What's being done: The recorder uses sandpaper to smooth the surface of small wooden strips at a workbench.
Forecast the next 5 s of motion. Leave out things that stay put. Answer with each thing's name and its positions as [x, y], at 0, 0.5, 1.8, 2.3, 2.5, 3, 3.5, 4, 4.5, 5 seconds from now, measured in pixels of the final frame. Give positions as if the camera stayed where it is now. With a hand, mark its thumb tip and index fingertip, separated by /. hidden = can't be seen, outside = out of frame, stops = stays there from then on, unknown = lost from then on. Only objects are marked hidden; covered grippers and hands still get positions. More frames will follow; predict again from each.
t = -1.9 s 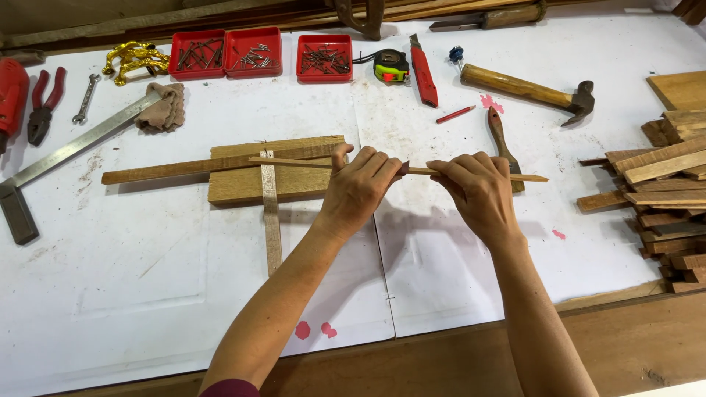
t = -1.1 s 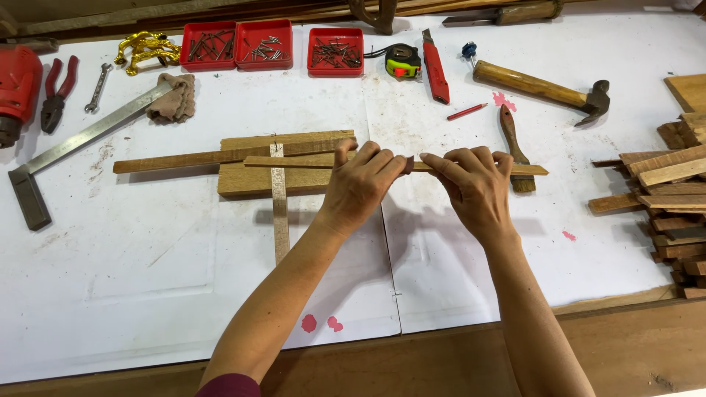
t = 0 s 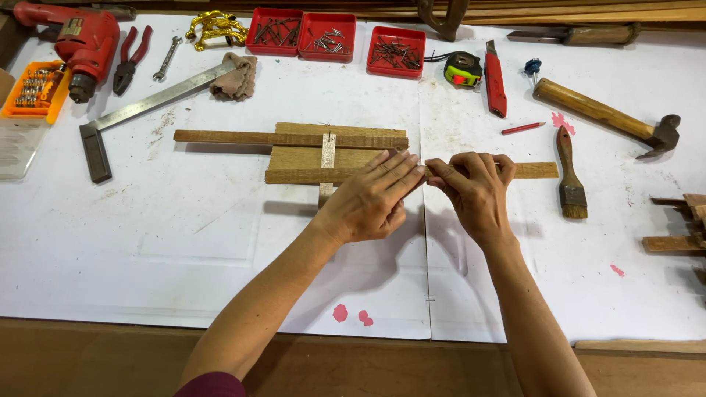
thin light wooden strip: [413, 173] [413, 172] [346, 169] [314, 173] [315, 170] [292, 169] [272, 170] [265, 171] [265, 175] [260, 176]
folded maroon sandpaper: [399, 174] [364, 169] [298, 173] [287, 180] [265, 178] [244, 180] [245, 181] [235, 182] [228, 184] [238, 175]
left hand: [399, 200]/[419, 167] [381, 187]/[402, 169] [320, 182]/[331, 164] [309, 186]/[319, 170] [278, 182]/[289, 165] [263, 182]/[271, 168] [261, 186]/[269, 168] [259, 204]/[258, 171] [260, 209]/[244, 171] [267, 198]/[242, 163]
right hand: [429, 182]/[431, 160] [429, 181]/[431, 162] [367, 175]/[366, 158] [334, 177]/[333, 159] [334, 175]/[334, 158] [308, 175]/[309, 157] [291, 175]/[288, 159] [284, 177]/[281, 158] [285, 179]/[282, 163] [276, 182]/[267, 162]

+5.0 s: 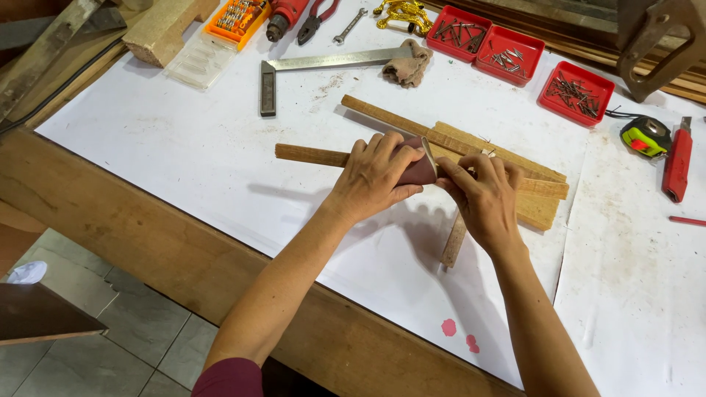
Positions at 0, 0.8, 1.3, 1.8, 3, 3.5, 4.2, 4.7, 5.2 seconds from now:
thin light wooden strip: [425, 171] [431, 172] [437, 175] [445, 169] [426, 163] [410, 157] [352, 155] [332, 156] [310, 159]
folded maroon sandpaper: [405, 162] [416, 169] [413, 171] [424, 168] [383, 153] [361, 150] [299, 153] [254, 163] [241, 169]
left hand: [419, 193]/[417, 153] [421, 201]/[427, 159] [420, 190]/[421, 164] [441, 190]/[432, 158] [394, 159]/[407, 152] [372, 160]/[386, 142] [321, 171]/[322, 138] [284, 184]/[272, 144] [277, 188]/[261, 142]
right hand: [438, 183]/[439, 161] [444, 187]/[451, 150] [447, 186]/[452, 169] [454, 175]/[458, 166] [444, 168]/[433, 160] [428, 165]/[412, 153] [373, 162]/[340, 149] [357, 164]/[320, 154] [323, 163]/[294, 155]

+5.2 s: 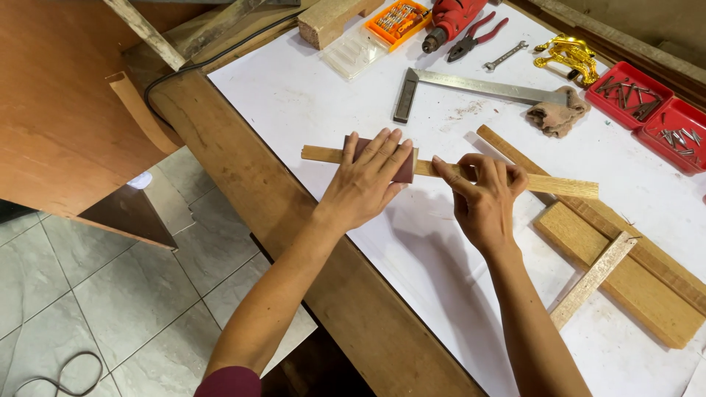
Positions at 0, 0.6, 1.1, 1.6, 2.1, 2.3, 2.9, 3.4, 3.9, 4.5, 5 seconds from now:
thin light wooden strip: [447, 171] [443, 164] [437, 163] [430, 165] [460, 170] [474, 174] [492, 183] [522, 185] [548, 198] [571, 207] [583, 213]
folded maroon sandpaper: [379, 160] [387, 159] [354, 156] [379, 158] [393, 160] [407, 157] [448, 155] [472, 162] [474, 161] [510, 178] [513, 179]
left hand: [403, 187]/[408, 142] [409, 189]/[421, 143] [377, 183]/[384, 139] [404, 188]/[405, 139] [414, 189]/[426, 143] [427, 184]/[434, 139] [467, 181]/[463, 135] [489, 193]/[499, 169] [476, 178]/[491, 160] [515, 209]/[540, 183] [502, 186]/[541, 186]
right hand: [456, 179]/[434, 163] [431, 172]/[429, 152] [421, 168]/[422, 152] [418, 170]/[416, 154] [445, 173]/[442, 156] [459, 178]/[458, 160] [475, 186]/[482, 165] [507, 190]/[518, 169] [532, 200]/[539, 180] [553, 210]/[565, 186] [589, 225]/[604, 196]

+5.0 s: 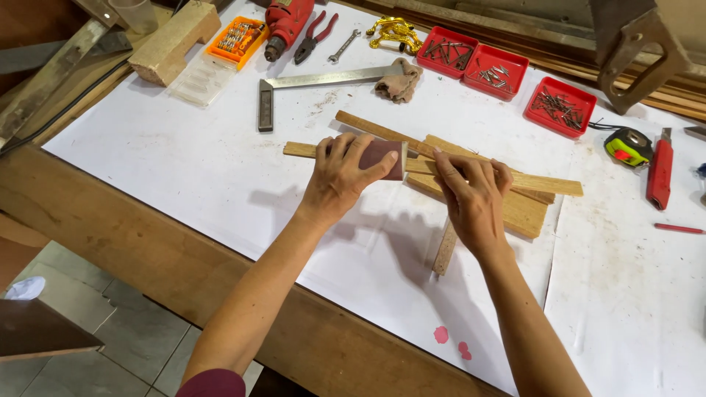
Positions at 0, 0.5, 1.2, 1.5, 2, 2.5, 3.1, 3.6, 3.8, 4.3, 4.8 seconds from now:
thin light wooden strip: [430, 168] [437, 170] [446, 165] [449, 167] [488, 173] [526, 178] [544, 181] [596, 203] [603, 211] [611, 217] [663, 233]
folded maroon sandpaper: [372, 158] [418, 167] [438, 162] [473, 175] [508, 180] [561, 193] [605, 203] [641, 224] [654, 230] outside outside
left hand: [367, 167]/[393, 156] [416, 174]/[444, 165] [440, 174]/[462, 164] [479, 185]/[502, 178] [510, 192]/[535, 185] [560, 201]/[594, 196] [573, 198]/[582, 198] [575, 192]/[587, 192] [591, 198]/[596, 201] [616, 215]/[614, 217] [671, 233]/[670, 237]
right hand: [437, 177]/[435, 149] [462, 180]/[460, 156] [515, 180]/[519, 160] [517, 188]/[521, 169] [560, 203]/[572, 180] [599, 216]/[608, 189] [605, 224]/[649, 190] [664, 235]/[665, 207] [640, 236]/[655, 208] outside outside

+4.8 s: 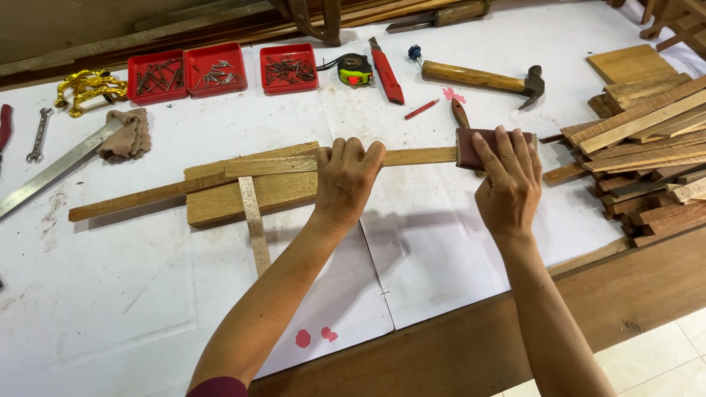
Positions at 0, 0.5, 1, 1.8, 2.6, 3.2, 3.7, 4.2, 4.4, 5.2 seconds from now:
thin light wooden strip: [371, 159] [394, 160] [399, 162] [430, 154] [437, 158] [439, 152] [425, 152] [395, 144] [370, 149] [293, 170]
folded maroon sandpaper: [495, 150] [472, 155] [447, 155] [478, 149] [439, 155] [400, 156] [379, 159] [345, 163] [342, 160] [274, 178]
left hand: [376, 155]/[375, 160] [395, 157]/[399, 157] [392, 156]/[396, 158] [366, 152]/[366, 154] [365, 160]/[367, 165] [353, 158]/[356, 160] [330, 170]/[335, 164] [304, 180]/[304, 170] [277, 185]/[282, 180] [232, 219]/[215, 198]
right hand: [497, 162]/[477, 135] [475, 168]/[453, 141] [447, 171]/[428, 141] [476, 154]/[460, 134] [433, 164]/[418, 144] [397, 164]/[377, 144] [379, 165]/[357, 147] [341, 172]/[321, 153] [340, 169]/[320, 151] [279, 186]/[248, 172]

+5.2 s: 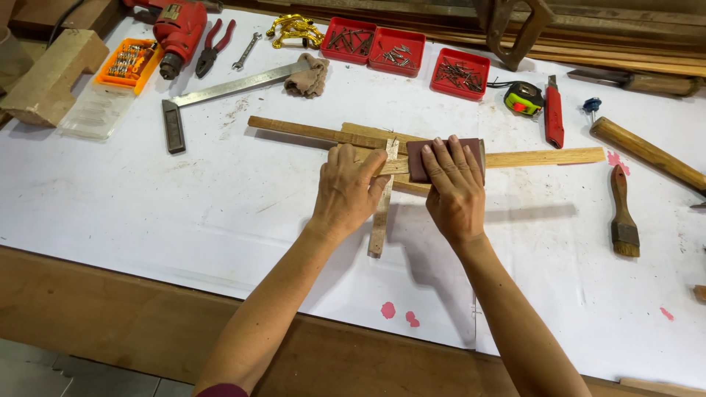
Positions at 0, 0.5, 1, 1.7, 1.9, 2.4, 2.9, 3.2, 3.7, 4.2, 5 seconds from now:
thin light wooden strip: [466, 161] [426, 159] [409, 157] [345, 152] [344, 152] [315, 152] [277, 162] [258, 166] [232, 178] [207, 186] [157, 208]
folded maroon sandpaper: [445, 161] [417, 158] [389, 157] [365, 150] [329, 156] [304, 155] [279, 158] [261, 163] [237, 173] [233, 168] [243, 161]
left hand: [386, 180]/[384, 156] [355, 180]/[349, 158] [334, 179]/[329, 157] [284, 180]/[271, 161] [283, 184]/[281, 155] [254, 188]/[251, 168] [214, 195]/[209, 176] [197, 207]/[204, 181] [179, 221]/[184, 198] [149, 230]/[153, 207] [149, 228]/[156, 201]
right hand: [442, 169]/[426, 145] [414, 167]/[395, 144] [384, 165]/[365, 144] [367, 163]/[342, 139] [329, 166]/[303, 146] [304, 163]/[275, 147] [283, 167]/[251, 150] [264, 172]/[229, 157] [240, 183]/[205, 170] [236, 176]/[202, 168] [244, 169]/[213, 158]

